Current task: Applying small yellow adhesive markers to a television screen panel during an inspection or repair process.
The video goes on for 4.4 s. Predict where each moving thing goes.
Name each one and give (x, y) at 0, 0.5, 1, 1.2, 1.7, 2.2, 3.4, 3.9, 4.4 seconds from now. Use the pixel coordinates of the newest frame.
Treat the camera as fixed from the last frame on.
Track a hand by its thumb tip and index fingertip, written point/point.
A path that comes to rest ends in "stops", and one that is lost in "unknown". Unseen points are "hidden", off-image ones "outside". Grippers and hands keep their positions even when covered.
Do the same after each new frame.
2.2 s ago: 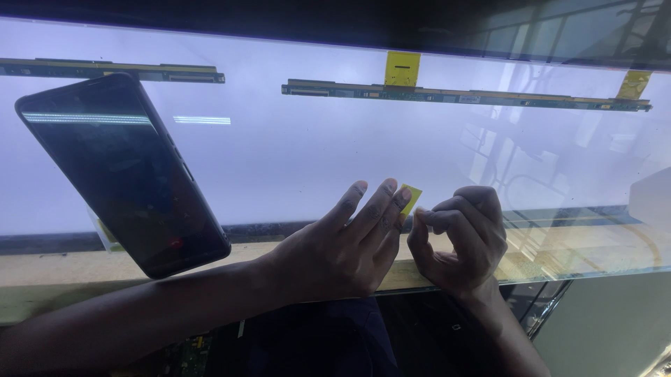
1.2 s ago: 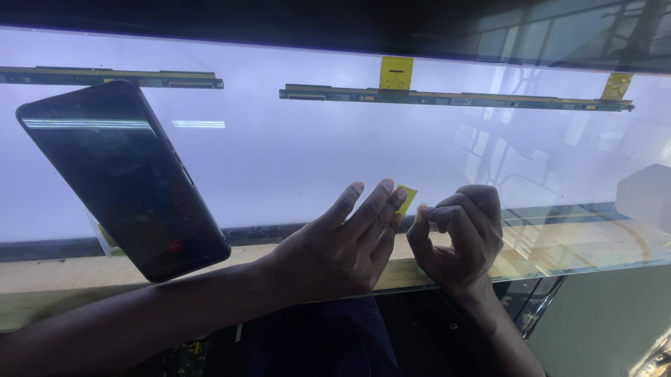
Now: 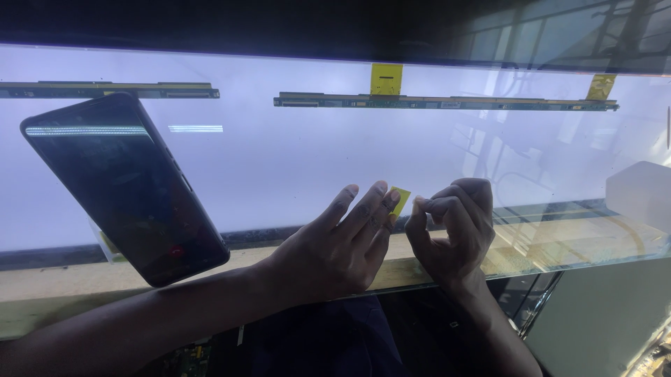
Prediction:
small white cotton wad: (417, 199) (410, 196) (413, 196) (426, 198) outside outside (644, 256) (411, 198) (420, 201)
left hand: (385, 228)/(387, 205) (386, 231)/(390, 204) (386, 230)/(389, 206) (384, 226)/(388, 211) (387, 222)/(402, 223) (382, 227)/(399, 227) (380, 225)/(390, 226) stops
right hand: (422, 195)/(423, 215) (415, 194)/(419, 214) (420, 193)/(423, 216) (431, 193)/(435, 221) outside outside (656, 253)/(646, 264) (411, 196)/(414, 195) (421, 195)/(421, 202)

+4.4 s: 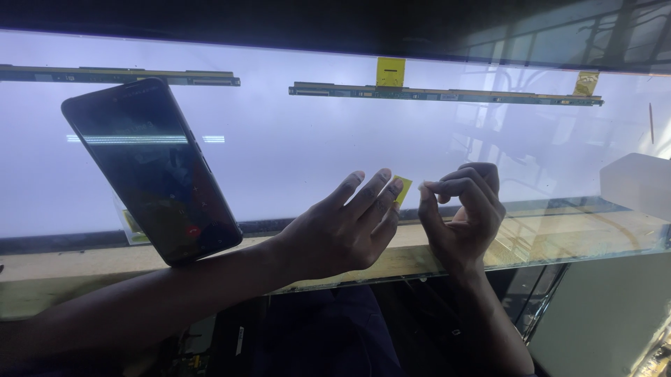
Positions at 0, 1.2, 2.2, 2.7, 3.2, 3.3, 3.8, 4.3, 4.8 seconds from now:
small white cotton wad: (423, 186) (443, 194) (399, 217) (394, 213) (398, 207) (402, 210) (404, 202) (410, 195) (415, 195)
left hand: (385, 218)/(395, 206) (384, 208)/(396, 219) (379, 218)/(374, 219) (379, 217)/(368, 218) (379, 218)/(373, 216) stops
right hand: (424, 181)/(424, 187) (445, 193)/(445, 195) (395, 215)/(399, 226) (397, 210)/(399, 221) (400, 206)/(403, 216) (404, 205)/(403, 217) (410, 198)/(409, 212) (415, 190)/(414, 204) (423, 191)/(419, 205)

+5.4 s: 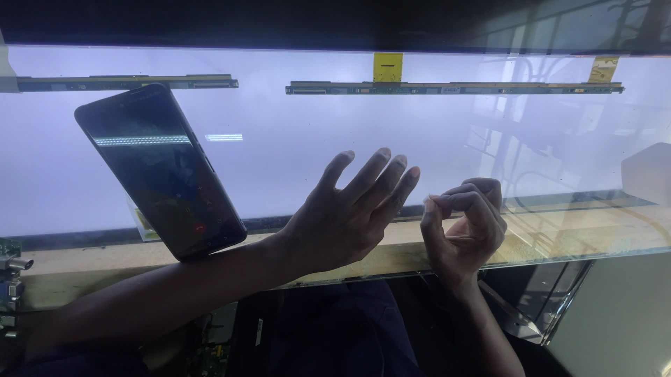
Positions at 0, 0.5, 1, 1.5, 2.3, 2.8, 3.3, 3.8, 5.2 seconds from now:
small yellow film tab with a black chip: (392, 194) (389, 194) (394, 190) (399, 185) (410, 190) (411, 191) (399, 186) stops
small white cotton wad: (429, 199) (429, 199) (431, 198) (431, 199) outside outside (406, 212) (392, 201) (414, 204)
left hand: (390, 206)/(413, 175) (386, 224)/(403, 183) (391, 208)/(397, 219) (393, 203)/(395, 208) (387, 196)/(400, 200) (391, 199)/(400, 208) (385, 201)/(385, 202) (382, 202)/(382, 186) (379, 209)/(383, 185)
right hand: (431, 196)/(434, 212) (431, 196)/(435, 209) (432, 197)/(436, 209) (434, 197)/(436, 207) outside outside (410, 213)/(413, 221) (395, 199)/(397, 215) (415, 200)/(418, 209)

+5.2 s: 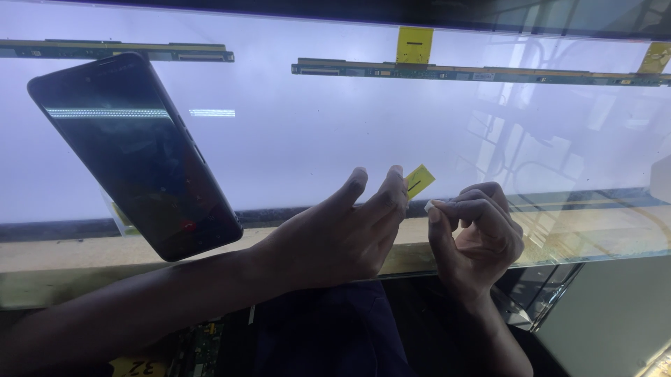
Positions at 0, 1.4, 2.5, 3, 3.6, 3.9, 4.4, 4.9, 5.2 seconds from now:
small yellow film tab with a black chip: (415, 183) (414, 175) (415, 174) (417, 173) (416, 175) (417, 174) stops
small white cotton wad: (430, 206) (412, 198) (413, 200) (414, 199) (418, 202) (428, 191) (417, 192) stops
right hand: (432, 202)/(434, 212) (420, 196)/(418, 215) (424, 194)/(417, 211) (423, 195)/(417, 212) (426, 197)/(424, 215) (432, 188)/(434, 205) (424, 189)/(422, 200) (427, 192)/(421, 204) (429, 191)/(422, 205)

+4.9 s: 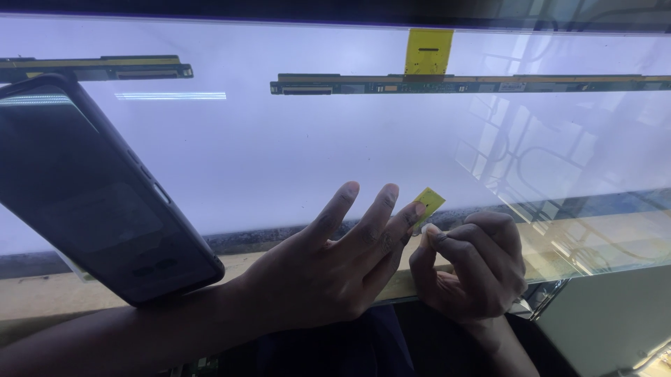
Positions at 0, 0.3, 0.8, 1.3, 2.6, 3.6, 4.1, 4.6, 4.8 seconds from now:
small yellow film tab with a black chip: (425, 207) (426, 208) (427, 208) (422, 210) (392, 251) outside outside outside outside
small white cotton wad: (427, 228) (431, 229) (423, 232) (448, 239) (479, 275) (342, 326) (316, 295) (356, 352) (302, 339)
left hand: (393, 256)/(405, 219) (395, 255)/(406, 217) (397, 253)/(408, 219) (393, 249)/(405, 218) (391, 255)/(369, 260) outside outside outside outside
right hand: (437, 227)/(430, 241) (440, 226)/(432, 242) (432, 229)/(427, 244) (452, 236)/(459, 250) (485, 287)/(476, 272) (339, 328)/(347, 321) (329, 300)/(340, 303) (351, 359)/(355, 344) (326, 340)/(336, 327)

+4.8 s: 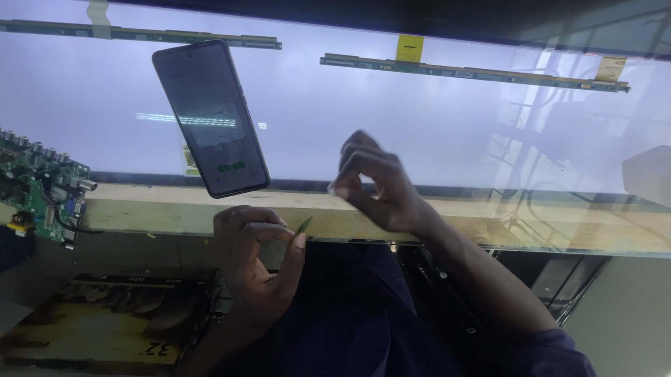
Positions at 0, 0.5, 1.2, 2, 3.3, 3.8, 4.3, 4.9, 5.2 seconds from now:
small yellow film tab with a black chip: (303, 227) (274, 221) (407, 163) (401, 157) (406, 152) (398, 150) (394, 143) (390, 140) (390, 139)
small white cotton wad: (332, 190) (382, 191) (447, 195) outside outside (460, 194) (410, 163) (397, 165) (398, 165)
left hand: (295, 231)/(285, 241) (273, 224)/(263, 235) (406, 167)/(394, 167) (399, 157)/(385, 151) (385, 172)/(408, 164) (381, 158)/(388, 152) (372, 161)/(377, 153) (373, 164)/(358, 164) (374, 158)/(355, 162)
right hand: (347, 188)/(353, 190) (370, 195)/(374, 198) (449, 195)/(449, 196) outside outside (464, 193)/(467, 201) (412, 160)/(415, 173) (398, 161)/(398, 172) (394, 161)/(396, 171)

